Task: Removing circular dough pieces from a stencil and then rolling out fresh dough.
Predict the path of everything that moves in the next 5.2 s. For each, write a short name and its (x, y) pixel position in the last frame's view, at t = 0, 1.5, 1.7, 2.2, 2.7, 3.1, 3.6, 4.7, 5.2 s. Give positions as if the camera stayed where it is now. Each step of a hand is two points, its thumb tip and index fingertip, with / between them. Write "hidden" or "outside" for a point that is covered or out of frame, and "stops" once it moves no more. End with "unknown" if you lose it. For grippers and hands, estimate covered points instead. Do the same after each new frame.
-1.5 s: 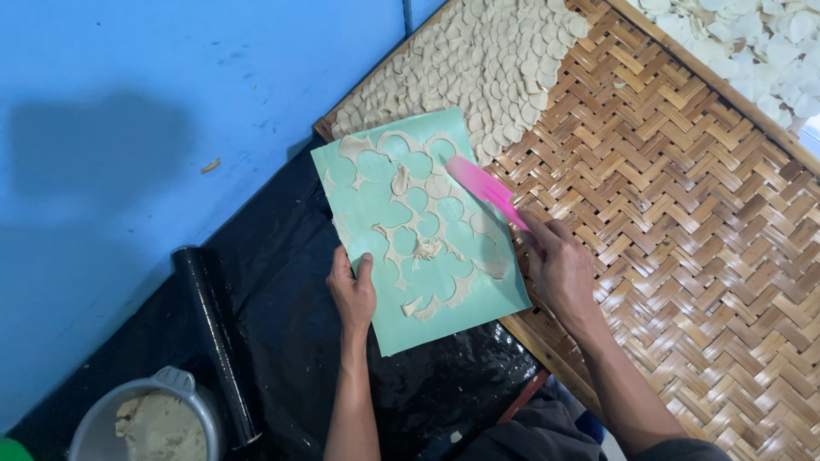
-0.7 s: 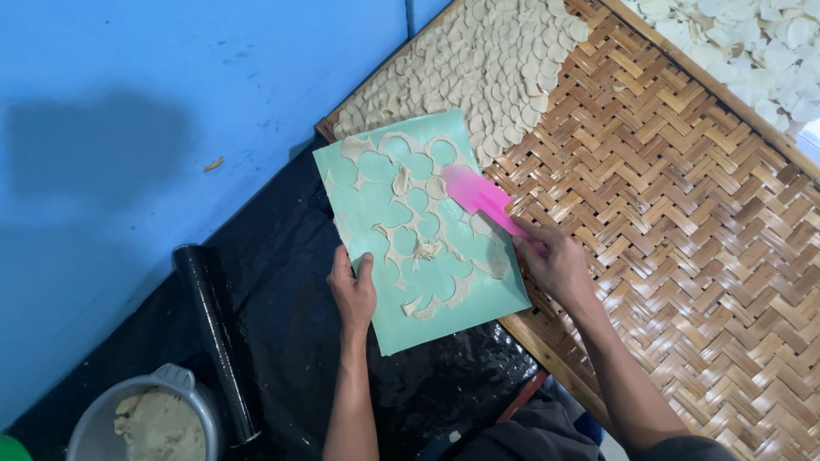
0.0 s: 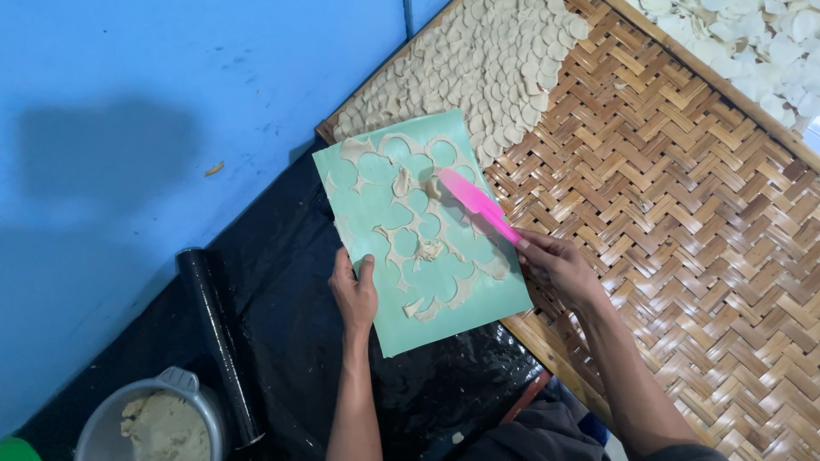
pink spatula: (484, 209) (478, 218) (477, 213) (473, 216) (473, 216) (475, 212) (471, 213) (464, 221) (467, 228)
right hand: (525, 248)/(515, 233) (515, 267)/(499, 236) (517, 266)/(503, 235) (515, 270)/(498, 237) (509, 266)/(495, 236) (497, 262)/(493, 229) (493, 253)/(489, 223) (495, 269)/(484, 237) (515, 278)/(497, 246)

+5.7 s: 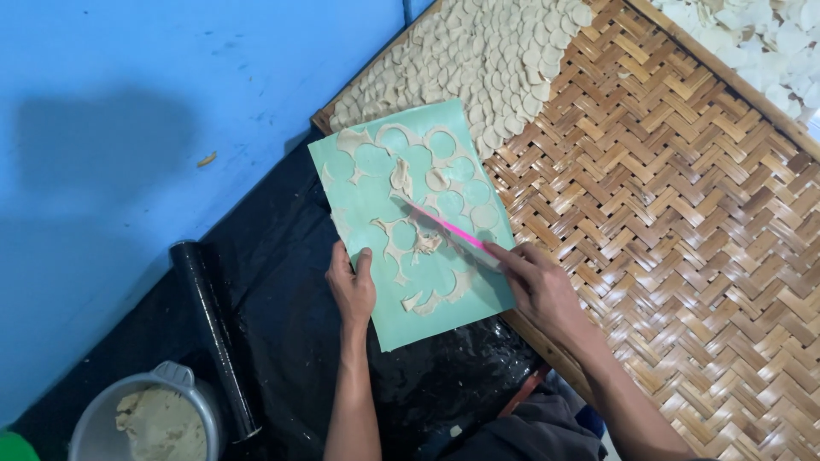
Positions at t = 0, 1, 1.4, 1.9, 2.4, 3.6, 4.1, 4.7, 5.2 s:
pink spatula: (454, 230) (490, 191) (544, 147) (604, 79) (817, 247) hidden (764, 295) (468, 291) (463, 296)
green plastic sheet: (416, 225) (421, 226) (420, 227) (422, 228) (425, 226) (423, 219) (413, 229) (348, 323) (343, 331)
leftover dough scraps: (425, 239) (426, 239) (425, 240) (426, 239) (430, 236) (429, 232) (420, 242) (360, 330) (355, 341)
round dough piece: (437, 179) (436, 181) (499, 115) (582, 38) hidden hidden hidden hidden hidden
left hand: (365, 250)/(362, 243) (365, 250)/(362, 243) (365, 251)/(361, 247) (366, 250)/(365, 247) (369, 246)/(365, 237) (367, 245)/(364, 236) (356, 256)/(356, 250) (301, 372)/(296, 359) (297, 386)/(290, 372)
right hand: (508, 274)/(488, 245) (526, 216)/(521, 197) (565, 191)/(563, 180) (612, 121)/(620, 113) (700, 227)/(664, 262) (762, 378)/(705, 433) (663, 338)/(634, 375) (515, 326)/(508, 304) (514, 334)/(506, 308)

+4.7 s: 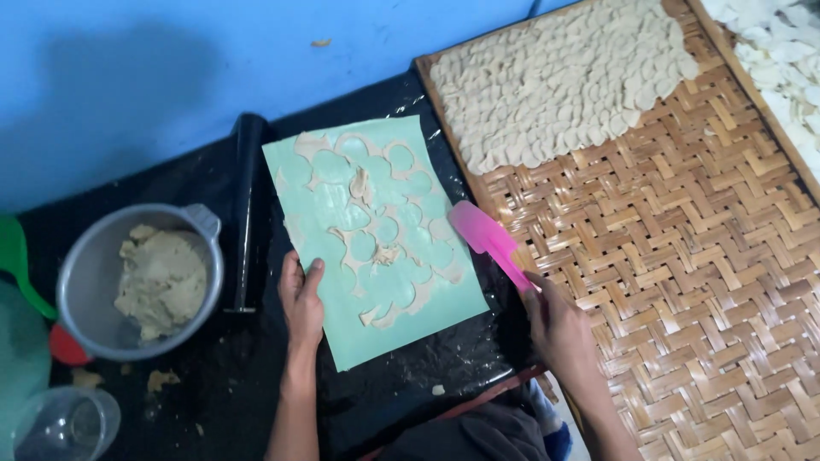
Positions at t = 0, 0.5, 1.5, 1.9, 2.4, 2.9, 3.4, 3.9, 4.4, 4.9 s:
pink spatula: (498, 248) (490, 254) (499, 250) (487, 251) (523, 219) (535, 205) (494, 221) (447, 234) (453, 244) (469, 253)
green plastic sheet: (377, 238) (368, 245) (368, 242) (370, 242) (370, 240) (372, 240) (353, 260) (348, 284) (346, 274) (345, 250)
leftover dough scraps: (384, 250) (375, 258) (378, 257) (379, 256) (379, 254) (381, 253) (361, 269) (349, 294) (352, 283) (356, 261)
round dough piece: (441, 229) (441, 229) (441, 229) (437, 232) (476, 179) (490, 168) (478, 173) stops
left hand: (320, 261)/(319, 250) (310, 273)/(307, 261) (312, 271)/(307, 260) (313, 272)/(309, 260) (313, 270)/(310, 258) (314, 269)/(309, 256) (288, 276)/(287, 258) (278, 299)/(258, 271) (274, 290)/(261, 266) (275, 273)/(264, 252)
right hand: (529, 292)/(528, 274) (523, 300)/(523, 278) (536, 290)/(533, 269) (532, 290)/(528, 275) (556, 267)/(548, 254) (561, 250)/(563, 234) (522, 275)/(524, 252) (481, 278)/(477, 253) (490, 286)/(480, 257) (507, 300)/(497, 268)

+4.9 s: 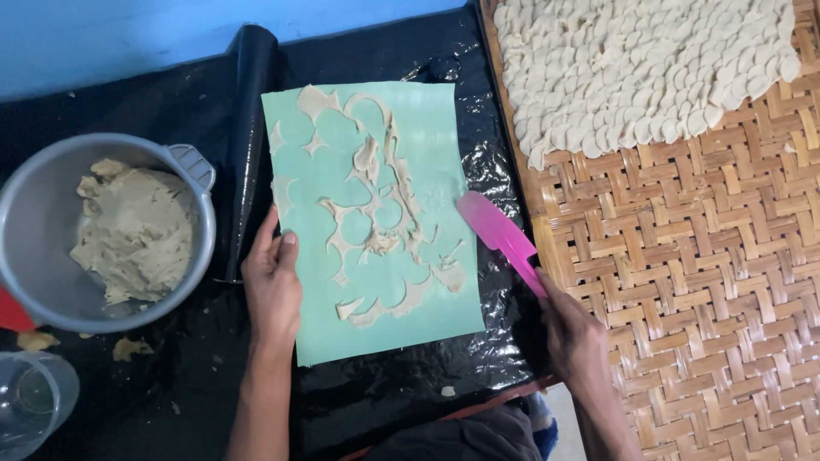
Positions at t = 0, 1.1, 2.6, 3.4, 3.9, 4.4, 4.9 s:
pink spatula: (511, 247) (489, 209) (396, 163) (368, 158) (478, 199) (438, 231) (441, 326)
green plastic sheet: (374, 220) (392, 235) (421, 235) (406, 229) (413, 223) (417, 214) (414, 201)
leftover dough scraps: (383, 233) (390, 226) (399, 238) (387, 234) (396, 235) (399, 243) (400, 224)
left hand: (293, 235)/(281, 207) (295, 240)/(292, 207) (359, 356)/(332, 336) (319, 326)/(323, 317) (318, 320)/(321, 309) (317, 317)/(321, 306) (317, 310)/(321, 297)
right hand: (544, 305)/(542, 270) (524, 269)/(523, 239) (445, 197)/(431, 171) (418, 178)/(398, 153) (539, 227)/(517, 204) (511, 257)/(483, 230) (504, 349)/(472, 316)

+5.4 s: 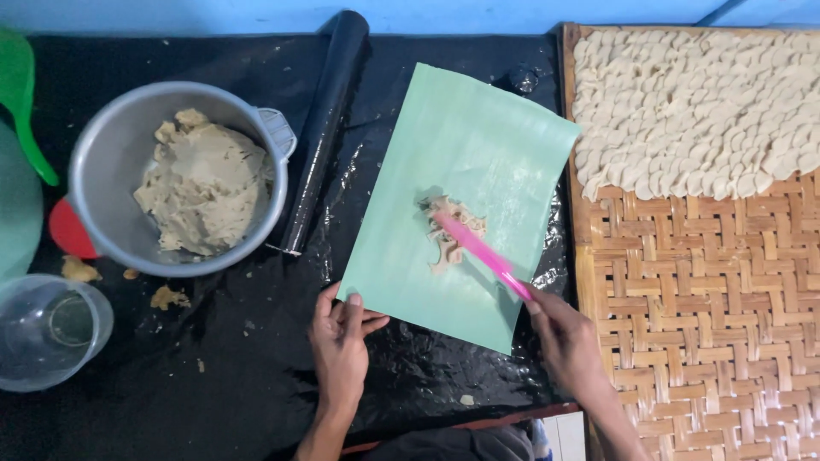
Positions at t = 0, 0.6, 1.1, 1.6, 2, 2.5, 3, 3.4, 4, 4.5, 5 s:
pink spatula: (487, 256) (490, 276) (504, 245) (478, 238) (494, 218) (495, 213) (558, 197) (595, 192) stops
green plastic sheet: (459, 210) (460, 212) (458, 210) (457, 213) (454, 219) (456, 225) (448, 238) stops
black rolling pin: (319, 133) (319, 133) (319, 133) (319, 133) (319, 133) (319, 133) (319, 133) (325, 145) (403, 202) (417, 226) (413, 257)
leftover dough scraps: (454, 230) (453, 226) (443, 210) (439, 216) (447, 222) (445, 252) (445, 252) (445, 252) (445, 252) (437, 258) (418, 236)
left hand: (356, 294)/(357, 282) (356, 296)/(359, 287) (360, 304)/(364, 301) (362, 306)/(364, 302) (357, 312)/(361, 308) (381, 339)/(385, 343) (355, 219)/(315, 177) (338, 201)/(297, 162) (368, 270)/(338, 232) (370, 284)/(351, 241) (390, 277)/(398, 238)
right hand: (533, 310)/(527, 286) (544, 317)/(529, 285) (561, 285)/(551, 281) (531, 273)/(529, 272) (544, 256)/(542, 244) (552, 251)/(547, 230) (588, 254)/(585, 252) (620, 248)/(633, 227) (487, 256)/(501, 221) (466, 274)/(469, 250) (484, 239)/(490, 206)

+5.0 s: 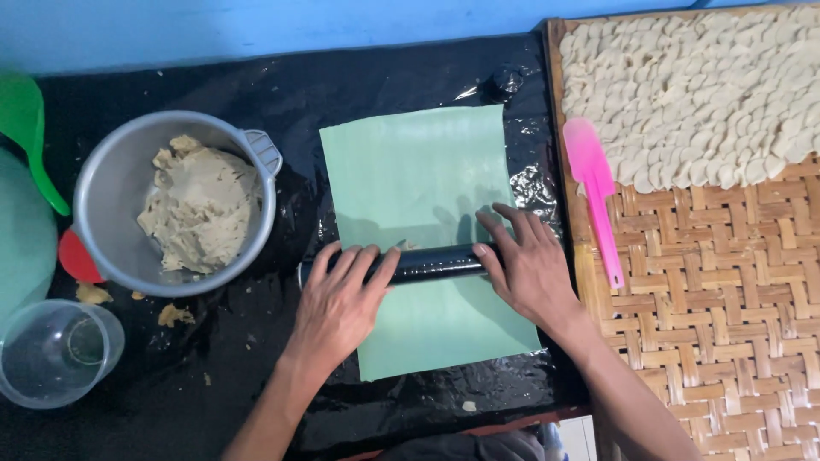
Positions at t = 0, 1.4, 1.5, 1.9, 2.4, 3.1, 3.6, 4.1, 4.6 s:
black rolling pin: (410, 266) (409, 319) (406, 305) (404, 275) (417, 240) (406, 301) (415, 274) (413, 304) (410, 325)
leftover dough scraps: (413, 247) (424, 283) (422, 284) (427, 297) (428, 289) (416, 275) (427, 293) (419, 269) (420, 279)
left hand: (386, 288)/(392, 250) (378, 333)/(388, 303) (383, 325)/(387, 290) (402, 298)/(378, 242) (398, 206)/(367, 165) (403, 326)/(395, 281) (410, 245)/(380, 194) (413, 310)/(381, 260) (391, 344)/(395, 308)
right hand: (478, 248)/(483, 214) (470, 336)/(479, 290) (467, 322)/(481, 275) (456, 276)/(470, 219) (481, 149)/(492, 117) (473, 286)/(473, 242) (467, 206)/(482, 159) (473, 265)/(490, 217) (472, 345)/(495, 281)

